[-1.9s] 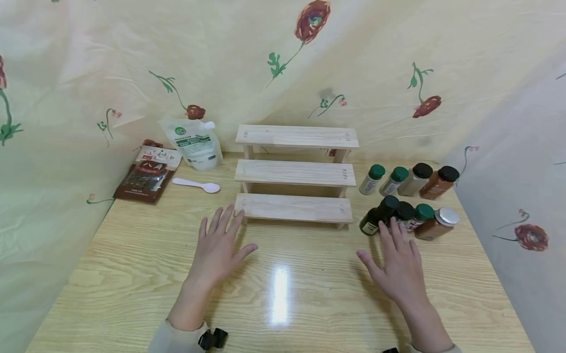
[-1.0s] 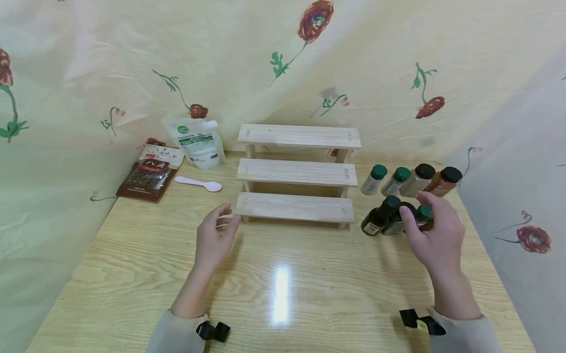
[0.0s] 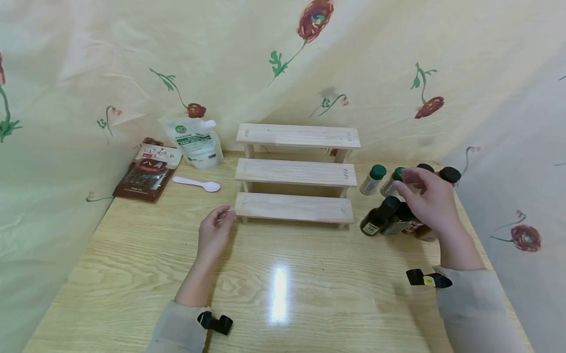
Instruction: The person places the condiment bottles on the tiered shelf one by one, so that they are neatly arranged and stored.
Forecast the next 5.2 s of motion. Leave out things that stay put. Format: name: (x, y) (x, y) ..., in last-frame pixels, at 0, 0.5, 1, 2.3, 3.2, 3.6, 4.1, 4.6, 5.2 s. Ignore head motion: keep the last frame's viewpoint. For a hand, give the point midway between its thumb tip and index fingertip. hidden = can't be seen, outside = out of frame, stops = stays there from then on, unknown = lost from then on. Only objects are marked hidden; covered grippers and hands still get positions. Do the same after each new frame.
green-capped jar of pale spice: (372, 179) (372, 179) (372, 179) (380, 172) (384, 139) (370, 130) (345, 127) (332, 127) (313, 123)
right hand: (407, 177) (399, 169) (391, 168) (390, 164) (398, 128) (379, 116) (356, 113) (342, 112) (320, 109)

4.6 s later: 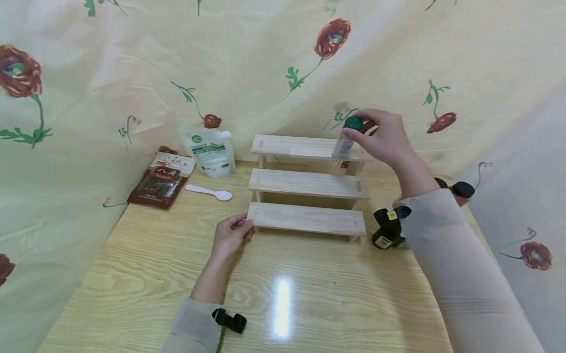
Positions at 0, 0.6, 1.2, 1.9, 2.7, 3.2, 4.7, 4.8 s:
green-capped jar of pale spice: (347, 139) (328, 135) (304, 131) (285, 129) (279, 128) stops
right hand: (357, 125) (334, 121) (310, 116) (288, 113) (284, 117) (303, 123) (381, 140) (386, 141)

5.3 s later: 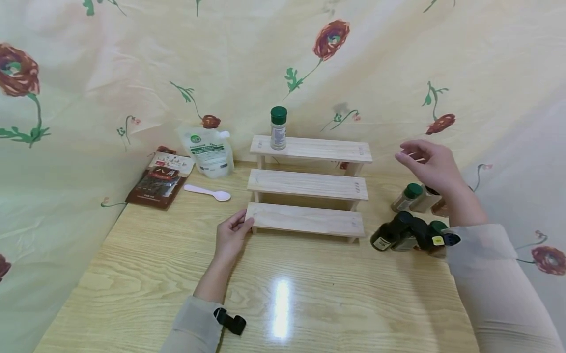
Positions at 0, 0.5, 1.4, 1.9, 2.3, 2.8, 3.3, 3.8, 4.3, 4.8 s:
green-capped jar of brown spice: (406, 198) (406, 198) (406, 198) (403, 198) (402, 199) (405, 188) (404, 170) (396, 158) (384, 147) (366, 139)
right hand: (407, 151) (417, 166) (415, 184) (413, 191) (411, 191) (416, 180) (418, 162) (410, 147) (395, 135) (377, 128)

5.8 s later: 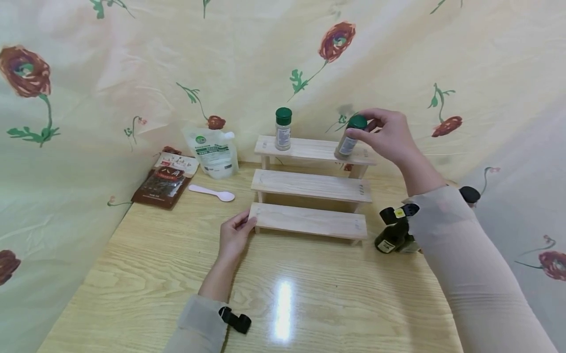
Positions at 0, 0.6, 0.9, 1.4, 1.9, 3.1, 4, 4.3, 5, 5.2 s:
green-capped jar of brown spice: (350, 137) (336, 134) (329, 133) (320, 132) stops
right hand: (359, 125) (344, 120) (336, 120) (326, 119) (328, 125) (387, 147) (424, 165) (433, 170) (446, 180) (448, 181)

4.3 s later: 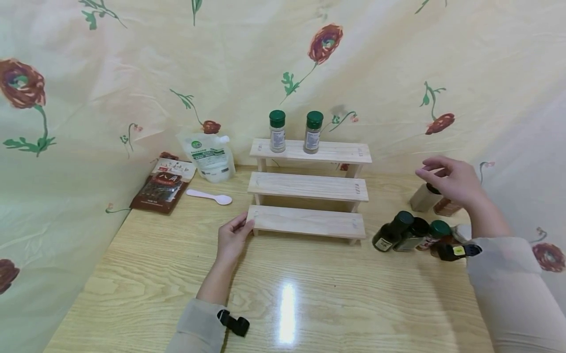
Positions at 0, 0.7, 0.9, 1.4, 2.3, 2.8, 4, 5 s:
black-capped square bottle of beige powder: (425, 198) (425, 198) (425, 198) (425, 198) (422, 201) (421, 189) (407, 157) (381, 139)
right hand: (428, 168) (442, 177) (444, 179) (436, 185) (432, 191) (434, 179) (424, 144) (397, 123)

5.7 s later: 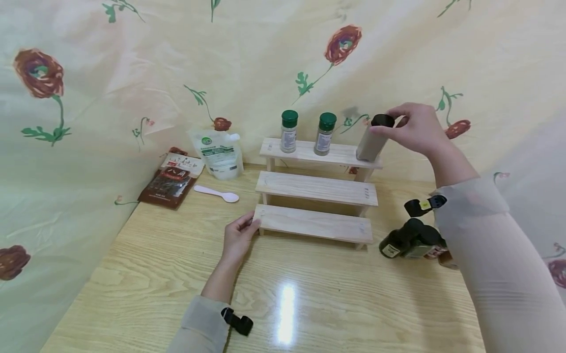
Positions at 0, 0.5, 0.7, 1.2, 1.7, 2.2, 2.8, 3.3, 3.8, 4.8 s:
right hand: (386, 122) (379, 121) (378, 122) (393, 115) (420, 127) (434, 143) (455, 159) (470, 171) (480, 183) (489, 197)

